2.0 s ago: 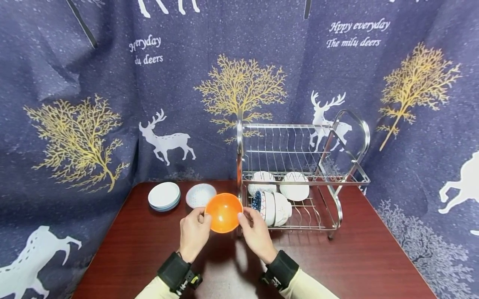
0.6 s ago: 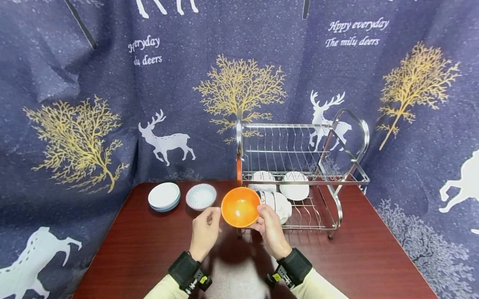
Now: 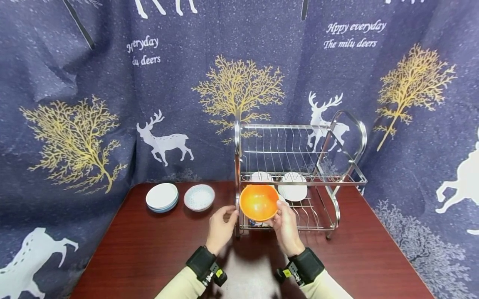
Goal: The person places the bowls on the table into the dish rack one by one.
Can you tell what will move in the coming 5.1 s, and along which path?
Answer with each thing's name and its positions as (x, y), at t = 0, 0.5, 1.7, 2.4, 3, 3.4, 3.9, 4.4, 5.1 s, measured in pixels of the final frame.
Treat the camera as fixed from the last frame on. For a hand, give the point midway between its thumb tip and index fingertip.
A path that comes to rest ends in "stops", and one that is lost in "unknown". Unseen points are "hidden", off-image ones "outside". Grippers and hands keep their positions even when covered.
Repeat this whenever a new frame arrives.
orange bowl: (259, 202) (272, 200) (297, 190) (298, 198) (290, 204) stops
right hand: (273, 200) (285, 200) (307, 198) (302, 203) (292, 205) (290, 206) (289, 206) (289, 206) (288, 200)

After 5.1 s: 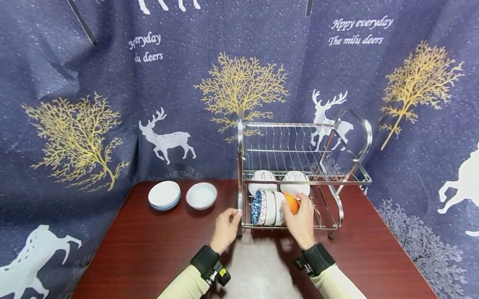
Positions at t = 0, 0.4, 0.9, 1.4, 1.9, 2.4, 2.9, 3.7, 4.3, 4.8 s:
left hand: (240, 215) (240, 216) (239, 217) (239, 218) (237, 221) (230, 219) (212, 213) (194, 206) stops
right hand: (291, 199) (279, 196) (265, 195) (250, 199) (241, 204) (238, 204) (239, 205) (237, 210) stops

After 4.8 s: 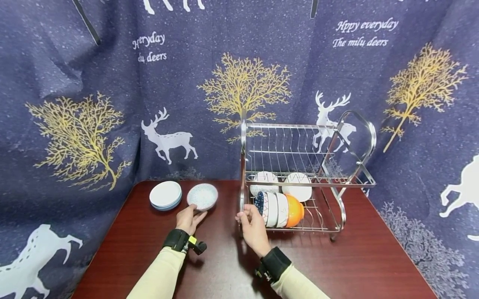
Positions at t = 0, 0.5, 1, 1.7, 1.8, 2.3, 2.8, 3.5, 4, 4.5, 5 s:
pale blue patterned bowl: (202, 197) (202, 201) (207, 206) (211, 210) (211, 211) (215, 214) (218, 216) (225, 219) (228, 220) (235, 216) (244, 212)
left hand: (194, 206) (194, 211) (198, 217) (201, 222) (201, 223) (203, 224) (205, 226) (212, 227) (215, 227) (215, 215) (232, 216)
right hand: (240, 212) (240, 212) (240, 212) (241, 212) (241, 212) (240, 210) (243, 208) (240, 214) (241, 217) (248, 214) (259, 211)

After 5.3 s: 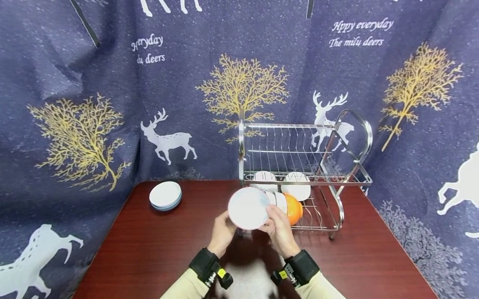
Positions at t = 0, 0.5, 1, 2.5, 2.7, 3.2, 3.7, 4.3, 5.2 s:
pale blue patterned bowl: (249, 208) (265, 204) (282, 202) (312, 194) (314, 195) (306, 202) stops
right hand: (265, 210) (281, 201) (299, 198) (317, 196) (316, 197) (305, 202) (302, 204) (305, 203) (306, 204)

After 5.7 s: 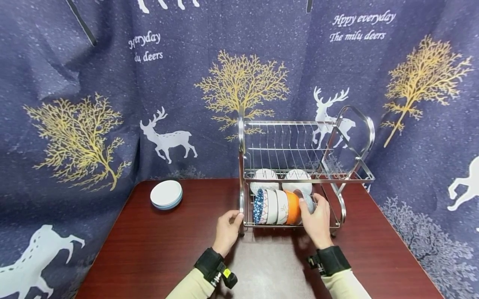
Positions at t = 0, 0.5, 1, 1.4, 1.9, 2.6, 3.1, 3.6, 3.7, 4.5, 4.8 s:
left hand: (242, 215) (242, 215) (241, 215) (241, 216) (241, 217) (240, 219) (227, 213) (201, 205) (197, 205) (158, 199) (152, 202)
right hand: (308, 198) (297, 194) (284, 192) (275, 192) (260, 194) (250, 196) (245, 199) (242, 204) (241, 204) (239, 209) (239, 210)

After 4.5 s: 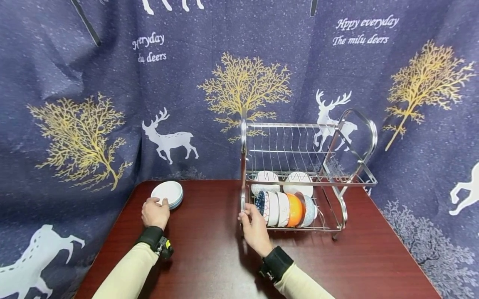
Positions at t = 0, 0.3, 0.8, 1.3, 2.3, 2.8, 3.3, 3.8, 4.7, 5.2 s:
shallow white bowl: (167, 193) (167, 193) (167, 194) (165, 196) (177, 197) (190, 201) (202, 206) (211, 210) (224, 215) (228, 214)
left hand: (159, 200) (153, 202) (151, 208) (148, 205) (160, 203) (173, 205) (184, 210) (193, 212) (206, 214) (209, 214)

